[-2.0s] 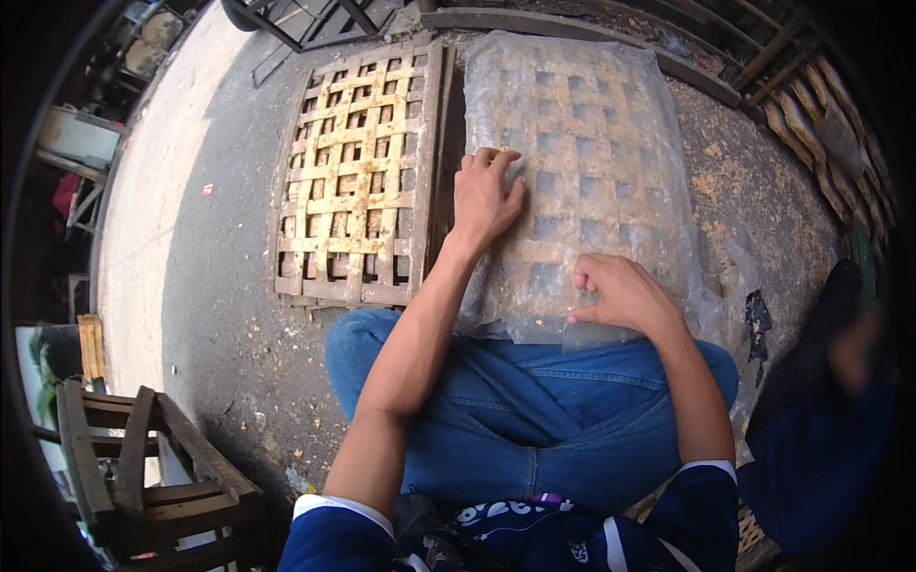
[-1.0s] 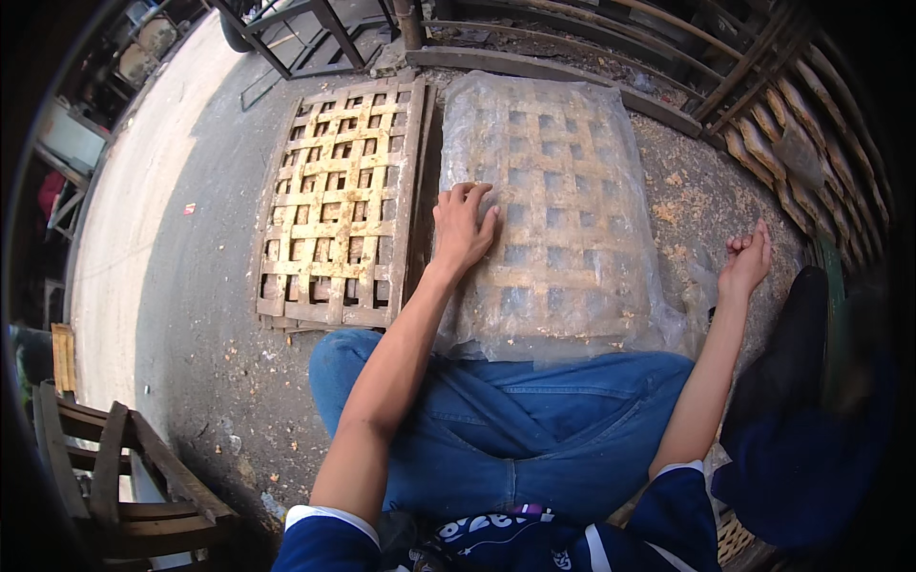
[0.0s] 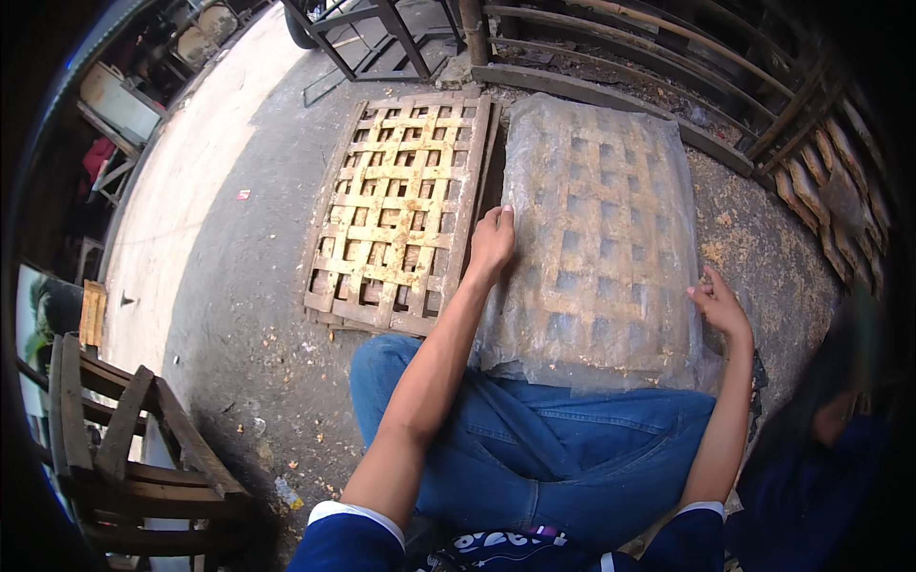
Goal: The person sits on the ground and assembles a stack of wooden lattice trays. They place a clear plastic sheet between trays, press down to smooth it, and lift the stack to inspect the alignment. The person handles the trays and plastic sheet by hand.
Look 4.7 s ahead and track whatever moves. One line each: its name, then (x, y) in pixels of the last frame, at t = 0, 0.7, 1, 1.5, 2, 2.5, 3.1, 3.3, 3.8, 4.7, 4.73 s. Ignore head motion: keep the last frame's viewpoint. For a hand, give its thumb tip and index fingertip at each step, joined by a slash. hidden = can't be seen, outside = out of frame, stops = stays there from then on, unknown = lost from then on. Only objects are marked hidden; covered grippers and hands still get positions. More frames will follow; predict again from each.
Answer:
left hand: (506, 208)/(498, 209) (513, 219)/(494, 201) (505, 219)/(488, 192) (503, 217)/(482, 193) (507, 215)/(481, 193) (515, 217)/(487, 192) (507, 202)/(486, 166) (474, 223)/(446, 197) (413, 243)/(391, 216) (405, 265)/(375, 258) (404, 265)/(375, 260)
right hand: (691, 291)/(706, 269) (686, 299)/(699, 270) (692, 300)/(707, 270) (691, 295)/(705, 270) (686, 312)/(718, 270) (692, 360)/(732, 296) (690, 333)/(727, 296) (684, 319)/(715, 288) (678, 302)/(710, 267) (673, 298)/(700, 263) (673, 299)/(699, 263)

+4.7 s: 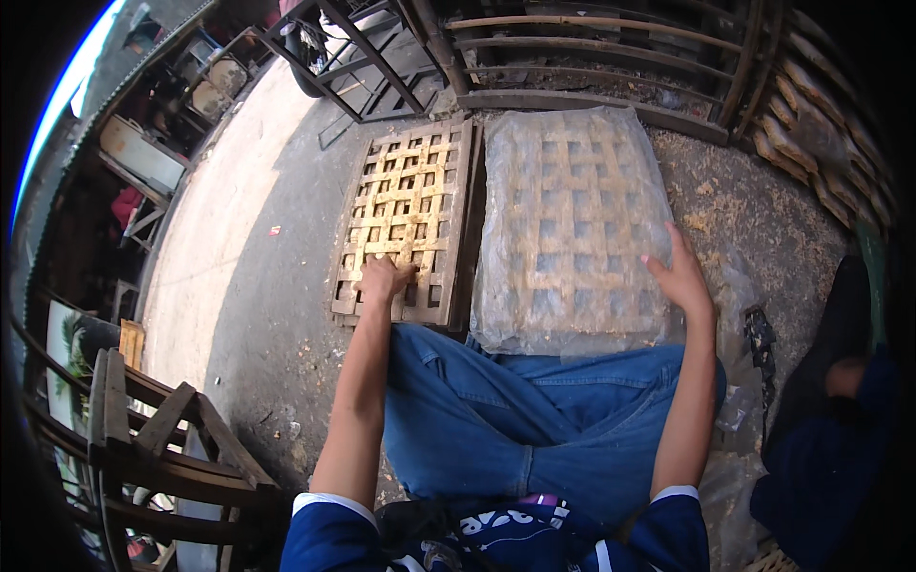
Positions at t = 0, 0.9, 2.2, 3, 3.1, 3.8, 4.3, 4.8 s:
wooden lattice tray: (406, 217) (410, 153) (583, 152) (544, 168) (539, 180) (529, 161) (526, 162) (537, 178)
left hand: (413, 266)/(389, 266) (419, 216)/(407, 233) (432, 189)/(417, 180) (440, 196)/(415, 183) (417, 194)/(396, 191) (390, 145)/(399, 137) (411, 155)/(399, 152) (432, 145)/(395, 116)
right hand: (648, 257)/(671, 221) (600, 241)/(614, 214) (666, 256)/(651, 213) (655, 289)/(631, 238) (657, 289)/(630, 240) (686, 298)/(662, 247) (679, 293)/(650, 244) (667, 292)/(638, 248)

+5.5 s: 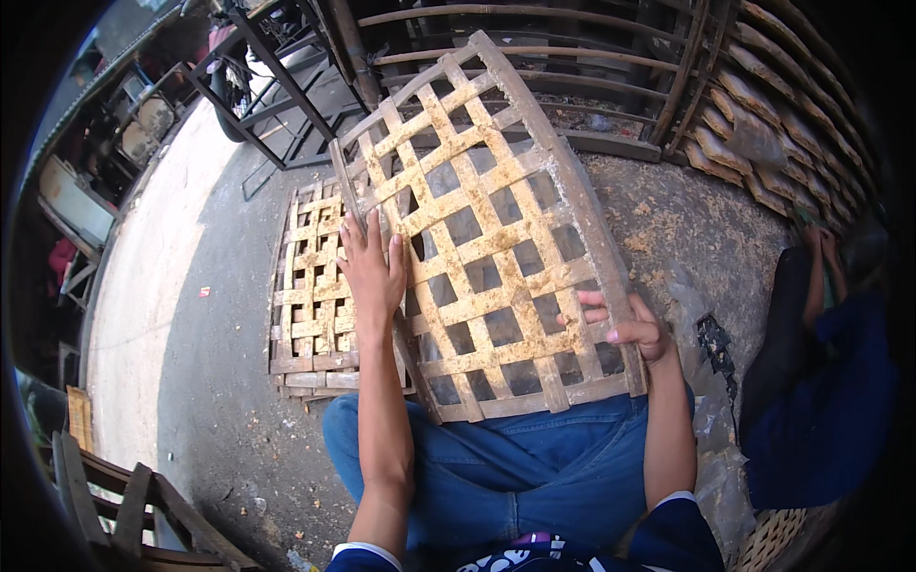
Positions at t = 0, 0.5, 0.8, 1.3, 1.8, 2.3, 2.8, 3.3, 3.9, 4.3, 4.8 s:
wooden lattice tray: (479, 236) (476, 225) (486, 225) (492, 229) (493, 237) (502, 240) (516, 240) (556, 187) (653, 165) (647, 160) (638, 148)
clear plastic sheet: (530, 265) (530, 265) (530, 265) (530, 265) (530, 265) (530, 265) (530, 265) (530, 265) (530, 265) (586, 326) (525, 299)
left hand: (397, 237)/(374, 212) (522, 216)/(515, 197) (555, 174)/(535, 169) (557, 195)/(538, 193) (560, 191)/(548, 190) (531, 127)/(544, 162) (686, 243)/(679, 230) (471, 314)/(476, 311) (582, 357)/(590, 332) (557, 315)/(564, 310) (431, 264)/(421, 247)
right hand: (618, 342)/(576, 294) (615, 349)/(573, 301) (607, 347)/(569, 297) (602, 342)/(567, 296) (601, 340)/(565, 296) (597, 336)/(564, 291) (586, 333)/(559, 291) (640, 312)/(606, 265) (699, 278)/(681, 232) (703, 279)/(682, 230) (710, 284)/(689, 233)

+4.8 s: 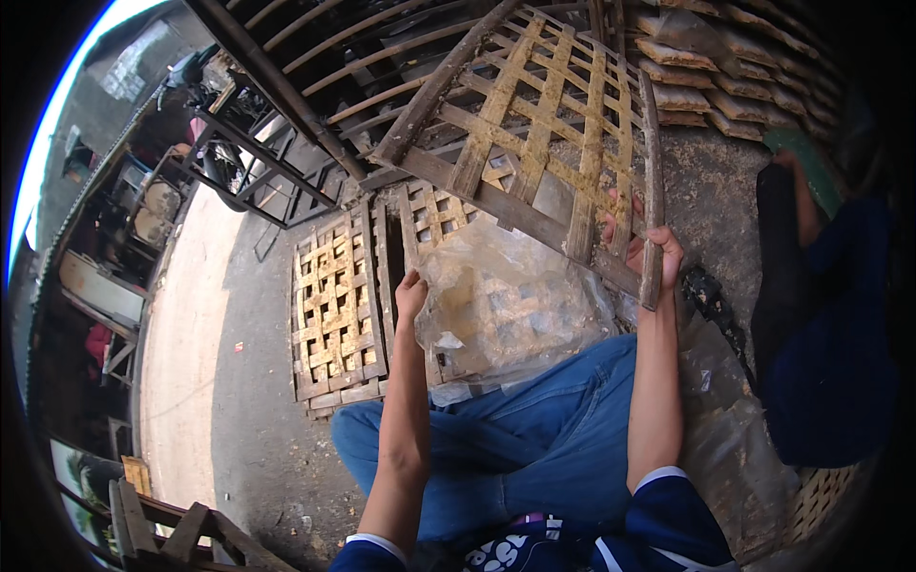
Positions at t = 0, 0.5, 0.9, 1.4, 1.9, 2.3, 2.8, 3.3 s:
wooden lattice tray: (544, 129) (547, 145) (549, 141) (561, 142) (556, 165) (526, 191) (527, 194) (506, 209)
clear plastic sheet: (515, 293) (531, 303) (511, 301) (509, 280) (499, 271) (491, 272) (490, 275) (495, 260)
left hand: (423, 280)/(414, 267) (470, 293)/(460, 254) (551, 303)/(551, 288) (436, 186)/(428, 186) (389, 175)/(381, 171) (412, 206)/(402, 211) (417, 202)/(415, 204) (402, 217)/(400, 217)
right hand: (657, 234)/(625, 190) (658, 229)/(627, 192) (660, 233)/(628, 193) (667, 233)/(640, 196) (659, 238)/(636, 208) (644, 240)/(614, 215) (657, 250)/(623, 219) (631, 246)/(598, 232)

